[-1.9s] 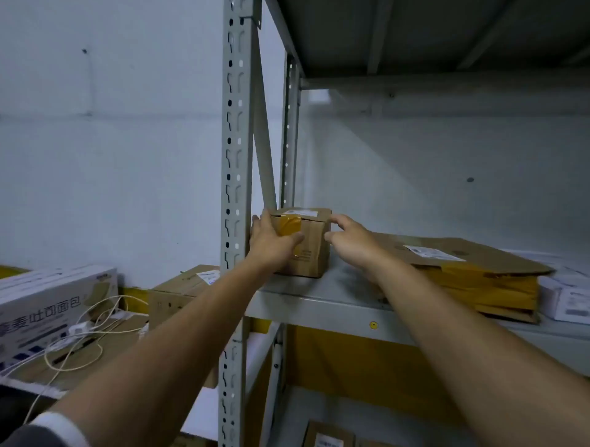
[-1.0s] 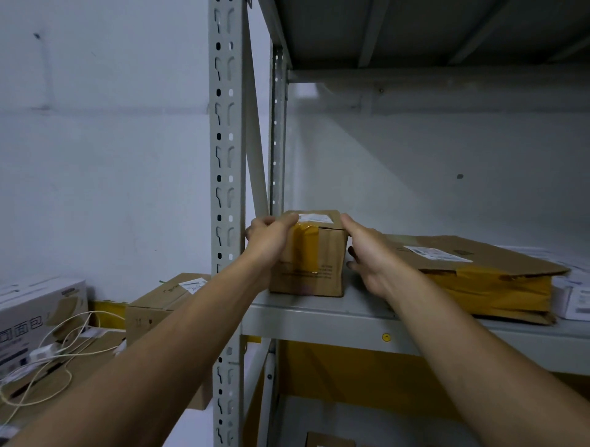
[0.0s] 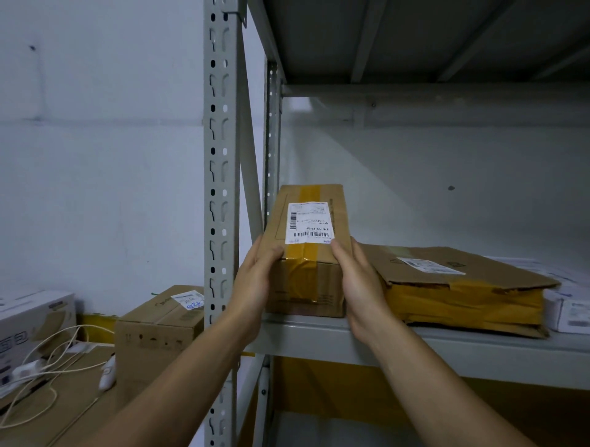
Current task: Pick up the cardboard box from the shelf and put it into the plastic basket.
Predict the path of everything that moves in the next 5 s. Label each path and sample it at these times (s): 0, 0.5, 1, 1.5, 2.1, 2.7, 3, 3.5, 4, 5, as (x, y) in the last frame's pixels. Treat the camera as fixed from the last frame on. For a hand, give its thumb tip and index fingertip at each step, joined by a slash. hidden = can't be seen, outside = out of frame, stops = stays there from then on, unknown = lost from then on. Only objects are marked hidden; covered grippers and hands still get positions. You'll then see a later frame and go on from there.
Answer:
small cardboard box with yellow tape: (307, 249) (310, 232) (312, 219) (314, 212) (303, 255) (301, 268) (293, 263) (289, 257) (290, 255) (286, 257)
left hand: (280, 240)/(279, 226) (284, 291)/(261, 246) (282, 312)/(252, 254) (283, 300)/(256, 245) (290, 252)/(263, 223) (284, 256)/(268, 235) (278, 251)/(262, 237) (274, 245)/(257, 236) (281, 250)/(251, 225) (377, 253)/(361, 241)
right hand: (331, 238)/(331, 226) (342, 275)/(353, 244) (349, 291)/(362, 247) (352, 283)/(367, 239) (329, 238)/(323, 232) (316, 261)/(325, 245) (307, 256)/(318, 242) (301, 251)/(312, 240) (306, 255)/(311, 247) (446, 243)/(438, 229)

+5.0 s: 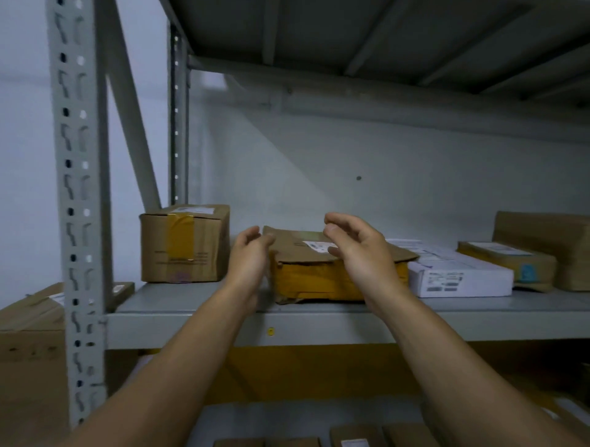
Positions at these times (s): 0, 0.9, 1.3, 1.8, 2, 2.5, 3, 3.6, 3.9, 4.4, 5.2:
large flat cardboard box: (334, 265) (345, 263) (344, 244) (344, 228) (345, 221) (351, 208) (350, 210) (367, 226) (450, 253) outside hidden
left hand: (273, 234)/(261, 224) (299, 252)/(296, 254) (296, 254)/(286, 229) (295, 249)/(273, 224) (292, 250)/(269, 220) (281, 259)/(264, 218) (281, 258)/(264, 218) (296, 256)/(284, 225) (365, 287)/(344, 247) outside outside
right hand: (329, 222)/(323, 209) (394, 245)/(392, 229) (395, 249)/(399, 236) (404, 266)/(402, 239) (404, 270)/(410, 232) (406, 266)/(418, 235) (407, 269)/(420, 239) (439, 272)/(440, 245) (555, 327)/(547, 283) outside unknown

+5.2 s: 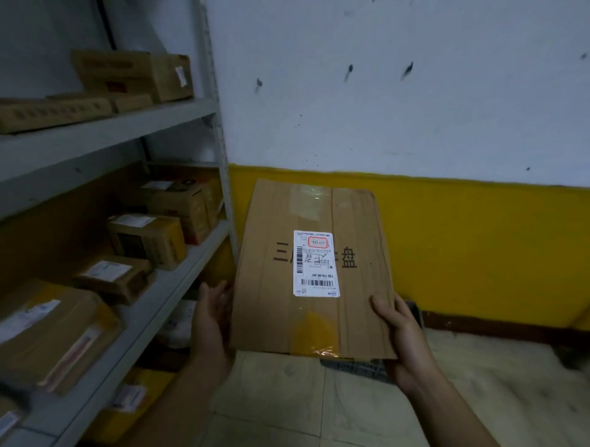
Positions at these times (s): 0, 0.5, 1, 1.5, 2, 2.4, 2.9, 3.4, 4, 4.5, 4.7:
large flat cardboard box: (314, 268) (344, 240) (371, 240) (366, 264) (366, 295) (373, 320) (365, 333) (359, 346) stops
left hand: (212, 281)/(238, 277) (320, 275)/(323, 274) (354, 238)/(354, 240) (339, 244)/(339, 242) (340, 261)/(335, 260) (349, 287)/(347, 285) (346, 306)/(339, 304) (341, 320)/(338, 320) (347, 329)/(342, 326) (350, 319)/(352, 322) (353, 308)/(355, 308)
right hand: (370, 297)/(374, 283) (367, 252)/(376, 248) (386, 245)/(405, 246) (415, 239)/(428, 243) (396, 266)/(399, 272) (402, 300)/(405, 302) (393, 324)/(395, 325) (385, 337)/(385, 339) (380, 340)/(379, 341) (379, 333)/(380, 331) (377, 323)/(377, 321)

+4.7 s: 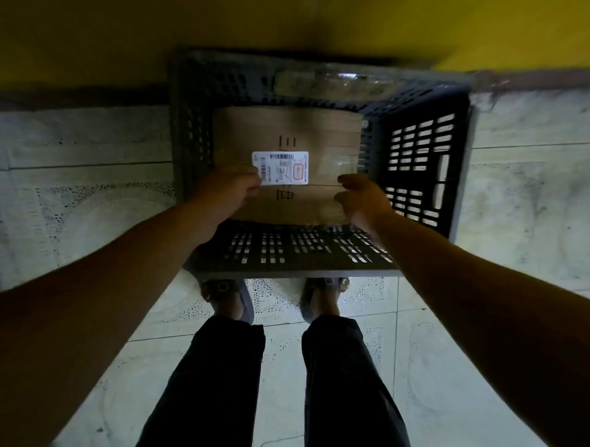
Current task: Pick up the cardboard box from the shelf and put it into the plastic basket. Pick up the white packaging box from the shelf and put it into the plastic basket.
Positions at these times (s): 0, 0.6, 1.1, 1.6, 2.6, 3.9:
left hand: (260, 175)/(268, 172) (154, 278)/(168, 280) unknown
right hand: (337, 193)/(338, 172) (334, 253)/(326, 213) unknown

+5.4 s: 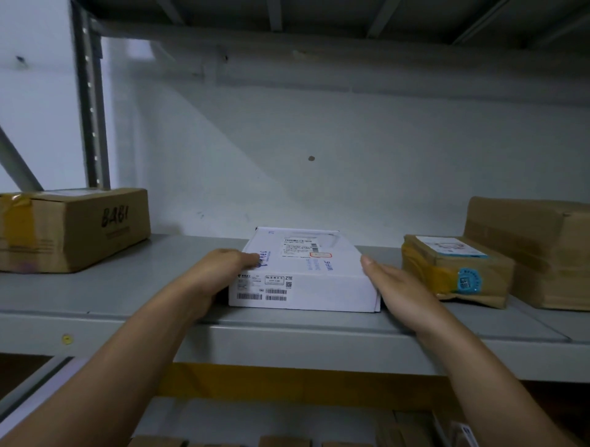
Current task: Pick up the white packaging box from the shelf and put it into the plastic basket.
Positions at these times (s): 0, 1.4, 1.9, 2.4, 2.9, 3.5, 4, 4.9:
white ZTE router box: (304, 267) (307, 211) (307, 210) (307, 211) (320, 218) outside hidden hidden
left hand: (259, 261)/(262, 268) (257, 283)/(247, 211) (259, 288)/(246, 209) (260, 283)/(250, 210) (265, 267)/(255, 210) (535, 365)/(479, 290) unknown
right hand: (364, 253)/(348, 263) (384, 290)/(379, 240) (391, 294)/(379, 238) (378, 279)/(380, 239) (391, 302)/(400, 250) outside unknown

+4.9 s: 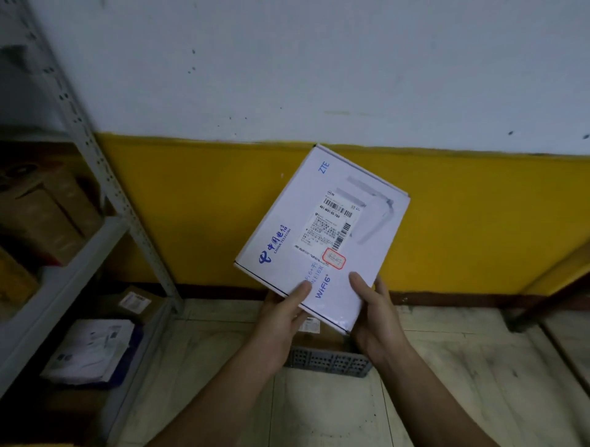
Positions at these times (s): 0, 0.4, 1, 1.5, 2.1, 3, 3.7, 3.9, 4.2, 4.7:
white ZTE router box: (324, 239) (352, 228) (356, 242) (344, 292) (334, 310) (337, 315) (334, 300) stops
left hand: (314, 291)/(305, 274) (328, 251)/(320, 244) (336, 247)/(325, 239) (320, 309)/(313, 299) (311, 321)/(310, 315) (317, 328)/(313, 322) (314, 293)/(315, 293) (308, 288)/(309, 285) (291, 287)/(290, 285) (190, 353)/(188, 344)
right hand: (346, 278)/(354, 261) (388, 239)/(394, 234) (396, 246)/(395, 243) (376, 303)/(378, 303) (357, 329)/(362, 332) (352, 336)/(352, 337) (343, 303)/(339, 307) (340, 292)/(339, 296) (323, 287)/(322, 290) (229, 321)/(223, 328)

